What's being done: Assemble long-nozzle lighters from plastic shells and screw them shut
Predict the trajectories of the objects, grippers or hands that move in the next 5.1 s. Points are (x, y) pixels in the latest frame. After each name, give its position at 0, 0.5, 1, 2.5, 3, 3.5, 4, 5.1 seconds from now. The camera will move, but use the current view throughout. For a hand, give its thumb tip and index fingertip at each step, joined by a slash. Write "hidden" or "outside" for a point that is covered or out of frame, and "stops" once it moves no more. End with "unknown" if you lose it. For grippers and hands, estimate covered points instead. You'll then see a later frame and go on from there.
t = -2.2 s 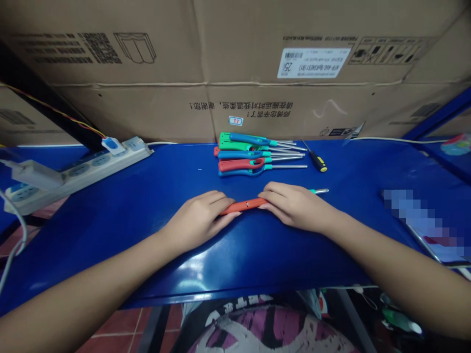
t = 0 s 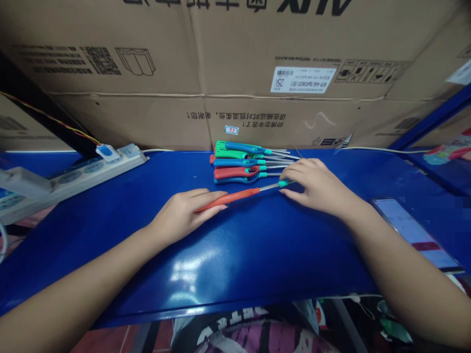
orange-red long-nozzle lighter: (239, 196) (241, 205) (244, 211) (248, 219) (253, 220) (264, 225) (254, 229) (264, 222)
black and yellow screwdriver: (309, 169) (309, 169) (309, 169) (216, 184) (214, 168) (241, 171) (145, 187) (269, 185)
left hand: (223, 211)/(229, 196) (231, 216)/(233, 215) (236, 223)/(239, 211) (230, 232)/(237, 221) (232, 236)/(238, 223) (243, 242)/(248, 222) (238, 243)/(249, 225) (239, 236)/(244, 210)
right hand: (281, 191)/(280, 183) (267, 206)/(258, 204) (264, 207)/(262, 208) (224, 184)/(217, 179) (227, 163)/(222, 165) (255, 165)/(248, 168) (162, 181)/(161, 181) (281, 156)/(276, 171)

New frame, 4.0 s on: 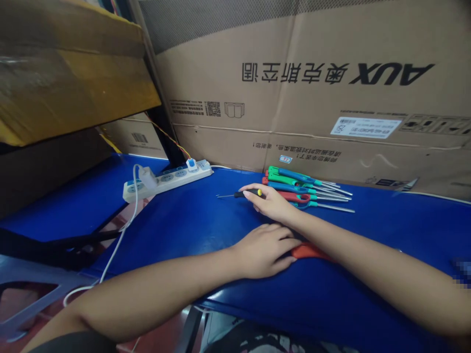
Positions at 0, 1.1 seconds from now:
orange-red long-nozzle lighter: (312, 252) (325, 247)
black and yellow screwdriver: (243, 194) (336, 213)
left hand: (295, 261)/(305, 246) (298, 254)/(303, 231)
right hand: (243, 192)/(239, 191) (349, 189)/(340, 201)

